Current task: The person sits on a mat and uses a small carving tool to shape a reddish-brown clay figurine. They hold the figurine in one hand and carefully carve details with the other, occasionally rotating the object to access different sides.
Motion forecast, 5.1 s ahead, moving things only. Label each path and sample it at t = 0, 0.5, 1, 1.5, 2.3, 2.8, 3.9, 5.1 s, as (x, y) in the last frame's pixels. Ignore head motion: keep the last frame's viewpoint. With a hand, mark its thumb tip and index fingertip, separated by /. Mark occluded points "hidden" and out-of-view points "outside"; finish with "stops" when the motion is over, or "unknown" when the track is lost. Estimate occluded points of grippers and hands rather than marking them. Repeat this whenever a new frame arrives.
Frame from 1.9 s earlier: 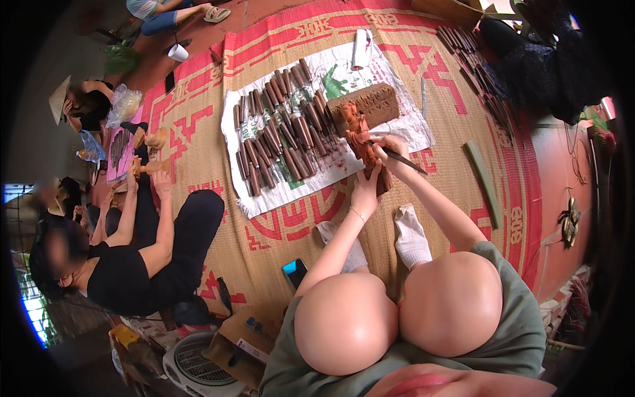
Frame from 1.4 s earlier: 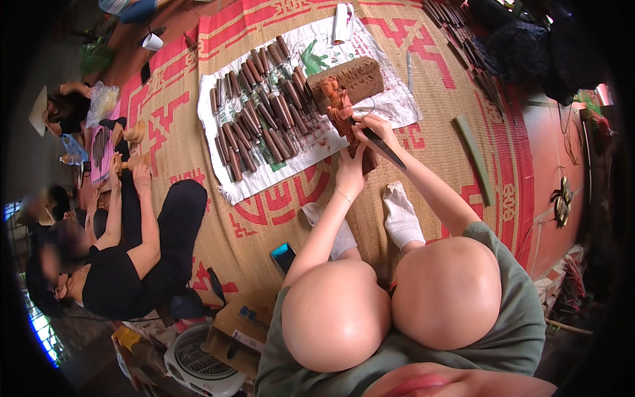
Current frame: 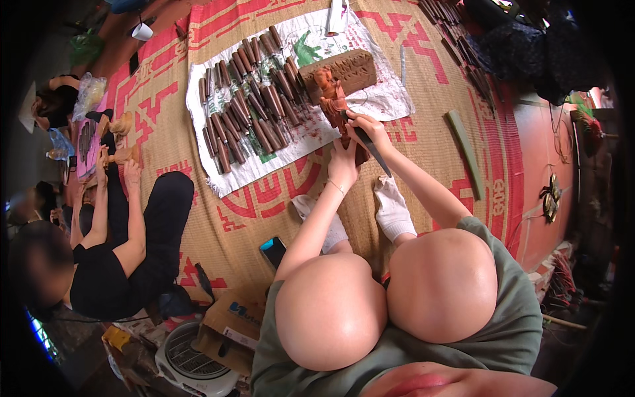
long dark flat carving tool: (371, 148) (371, 139) (366, 134) (371, 142) (373, 137) (385, 130) (388, 128) (382, 120)
right hand: (348, 126)/(351, 123) (344, 121)/(348, 118) (343, 119)/(346, 115) (346, 124)/(349, 120) (347, 120)/(346, 109) (354, 114)/(356, 117) (359, 112)/(360, 114) (352, 108)/(354, 108)

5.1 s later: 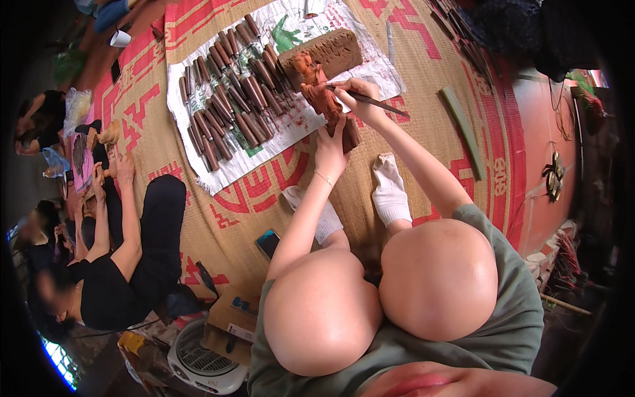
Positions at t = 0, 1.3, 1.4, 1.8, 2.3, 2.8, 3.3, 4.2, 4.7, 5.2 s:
long dark flat carving tool: (371, 101) (375, 107) (377, 106) (385, 97) (378, 100) (356, 120) (349, 123) (363, 127) (368, 116) (367, 113)
right hand: (337, 91)/(340, 91) (339, 96)/(342, 95) (340, 95)/(344, 93) (346, 93)/(351, 97) (343, 97)/(343, 95) (340, 104)/(329, 94) (334, 100)/(326, 91) (345, 106)/(335, 99) (348, 101)/(337, 94) (346, 101)/(335, 92)

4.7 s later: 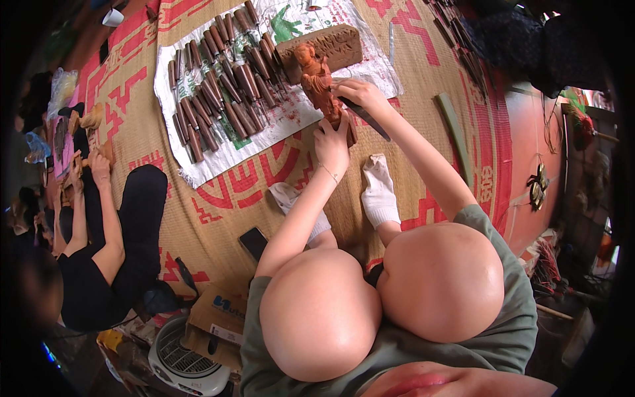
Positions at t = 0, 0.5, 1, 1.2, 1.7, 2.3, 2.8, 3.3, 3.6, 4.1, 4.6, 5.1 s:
long dark flat carving tool: (363, 115) (363, 112) (361, 103) (362, 111) (366, 105) (368, 100) (364, 110) (364, 111) (357, 108) (359, 108) (363, 106) (366, 111)

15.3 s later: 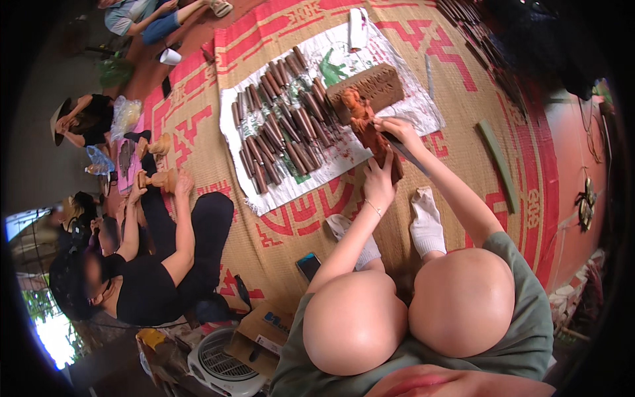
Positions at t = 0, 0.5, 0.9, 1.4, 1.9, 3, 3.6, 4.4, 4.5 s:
reddish-brown carved figurine: (368, 131) (369, 132) (368, 132) (362, 136) (353, 140) (350, 142) (363, 140) stops
long dark flat carving tool: (402, 150) (407, 142) (403, 147) (408, 151) (421, 146) (417, 151) (401, 147) (396, 152) (397, 145)
left hand: (391, 184)/(388, 149) (390, 185)/(384, 151) (388, 184)/(384, 151) (382, 189)/(376, 155) (368, 190)/(351, 166) (367, 192)/(344, 167) (387, 184)/(364, 162) stops
right hand: (385, 137)/(377, 126) (380, 133)/(376, 129) (380, 138)/(377, 130) (382, 144)/(381, 138) (390, 144)/(393, 144) (388, 152)/(389, 150) (380, 144)/(382, 140) (369, 143)/(371, 138) (370, 138)/(372, 134)

